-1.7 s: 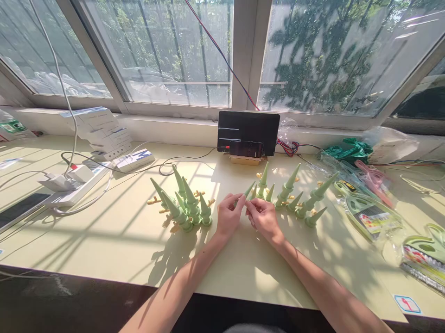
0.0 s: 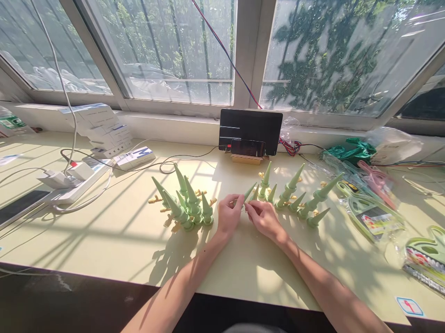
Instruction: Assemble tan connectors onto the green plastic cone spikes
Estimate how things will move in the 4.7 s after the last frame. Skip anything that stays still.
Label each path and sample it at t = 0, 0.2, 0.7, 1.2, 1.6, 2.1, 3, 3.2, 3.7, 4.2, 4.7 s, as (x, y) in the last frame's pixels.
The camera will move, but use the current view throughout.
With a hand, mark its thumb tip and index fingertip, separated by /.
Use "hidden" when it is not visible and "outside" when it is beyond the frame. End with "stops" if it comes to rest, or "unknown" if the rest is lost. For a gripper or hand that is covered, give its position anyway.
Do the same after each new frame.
left hand: (244, 196)/(246, 201) (245, 196)/(245, 201) (245, 196)/(246, 201) (245, 196)/(246, 201) (246, 195)/(246, 202) (240, 192)/(238, 203) (247, 194)/(242, 209) (247, 193)/(241, 209) (248, 193)/(240, 209) (249, 194)/(244, 210) (245, 193)/(246, 205)
right hand: (246, 204)/(253, 219) (247, 205)/(254, 220) (244, 203)/(252, 216) (244, 202)/(251, 217) (245, 201)/(252, 216) (242, 204)/(243, 209) (247, 201)/(251, 215) (247, 201)/(252, 215) (247, 201)/(252, 215) (247, 205)/(254, 213) (249, 197)/(255, 210)

